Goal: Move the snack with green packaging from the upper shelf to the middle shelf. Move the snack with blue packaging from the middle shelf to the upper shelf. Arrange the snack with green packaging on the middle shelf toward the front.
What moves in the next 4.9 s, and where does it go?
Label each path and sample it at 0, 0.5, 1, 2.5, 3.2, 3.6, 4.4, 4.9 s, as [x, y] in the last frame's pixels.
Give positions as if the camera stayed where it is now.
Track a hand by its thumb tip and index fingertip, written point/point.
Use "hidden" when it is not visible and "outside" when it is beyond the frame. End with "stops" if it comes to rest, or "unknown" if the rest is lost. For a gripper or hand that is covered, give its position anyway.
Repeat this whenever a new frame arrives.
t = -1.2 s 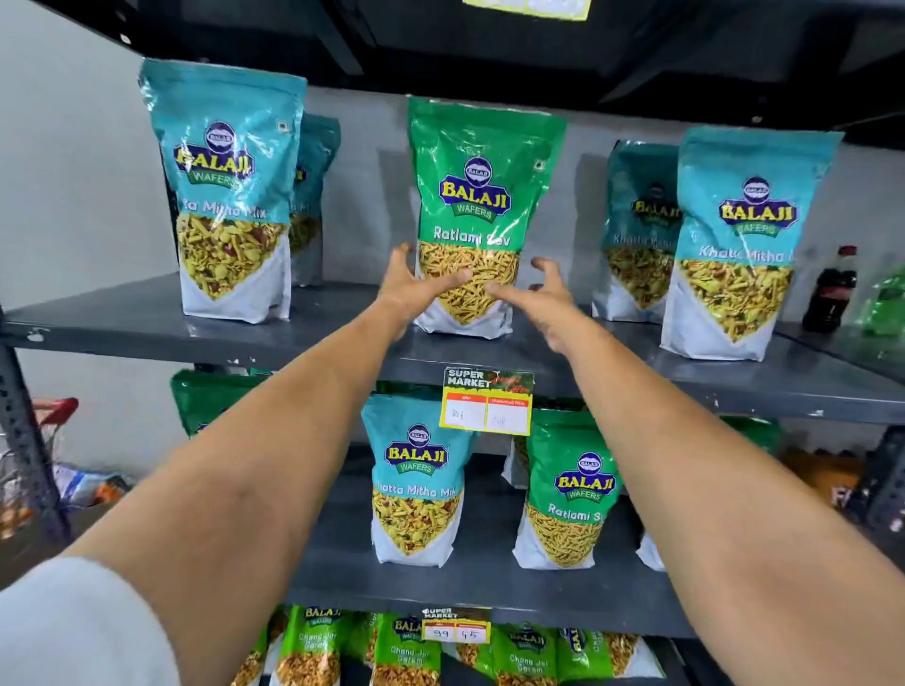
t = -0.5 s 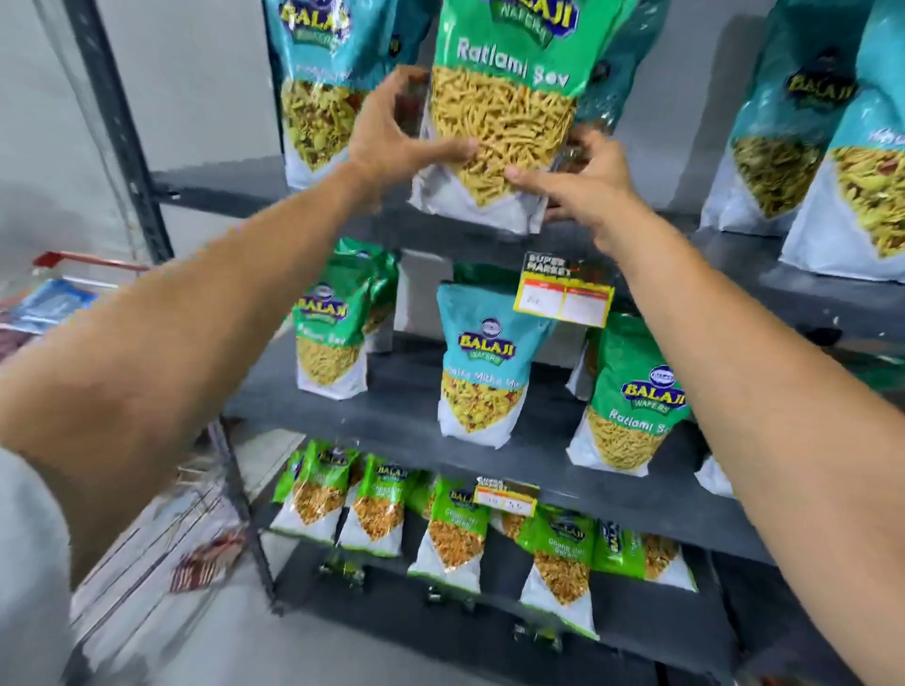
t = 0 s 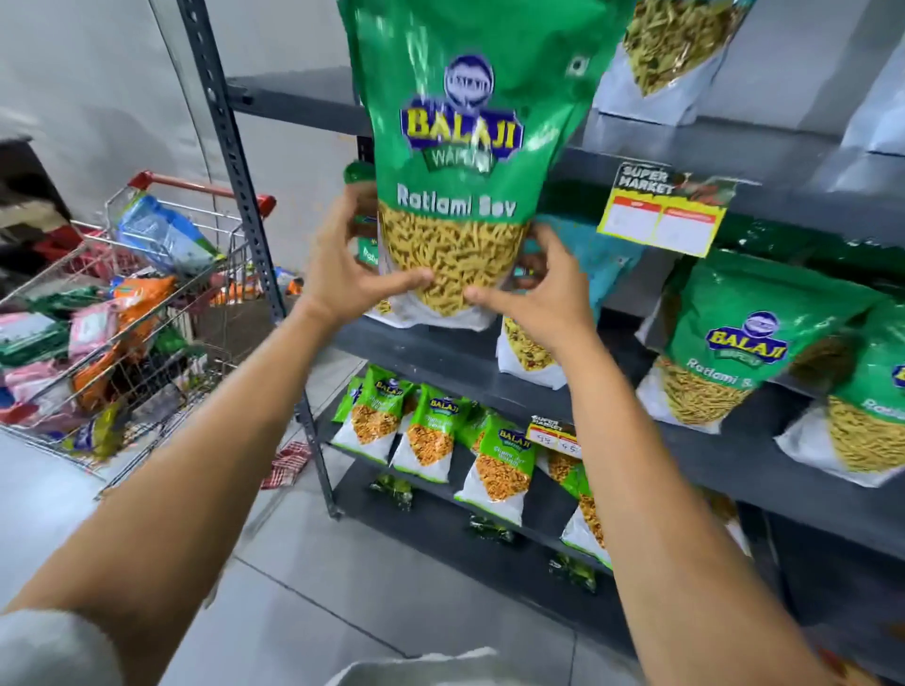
green Balaji Ratlami Sev pouch: [460, 149] [451, 271] [463, 293] [463, 293] [463, 293] [463, 293] [463, 293] [465, 276]
blue Balaji Khatta Mitha Mix pouch: [573, 276] [573, 276] [573, 276] [633, 157] outside outside [642, 120] [642, 120]
left hand: [431, 276]/[388, 204] [436, 328]/[411, 287] [489, 360]/[467, 349] [598, 283]/[542, 204] [718, 32]/outside [675, 74]/[634, 29] [480, 314]/[462, 303] [452, 328]/[421, 289]
right hand: [467, 293]/[509, 237] [449, 332]/[477, 318] [529, 359]/[561, 361] [621, 306]/[676, 253] [760, 40]/[821, 11] [725, 84]/[766, 61] [537, 357]/[554, 354] [464, 342]/[506, 321]

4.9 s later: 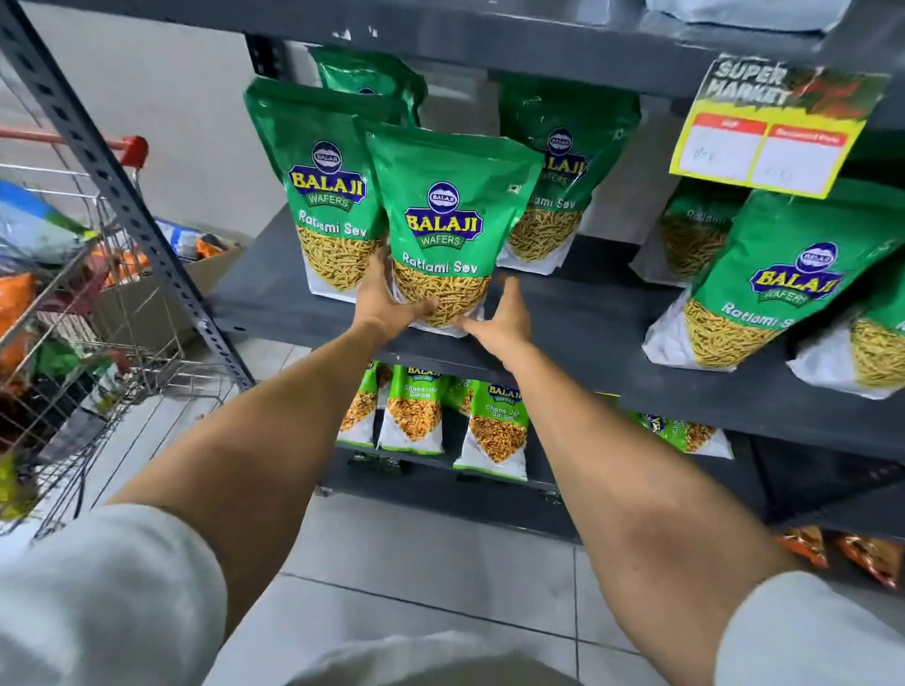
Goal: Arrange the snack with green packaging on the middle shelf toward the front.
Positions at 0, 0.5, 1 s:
green Balaji Ratlami Sev pouch: [443, 231] [504, 207] [554, 244]
left hand: [438, 302]/[386, 254] [495, 284]/[457, 239] [537, 315]/[503, 275]
right hand: [457, 318]/[502, 281] [502, 296]/[532, 267] [551, 324]/[576, 302]

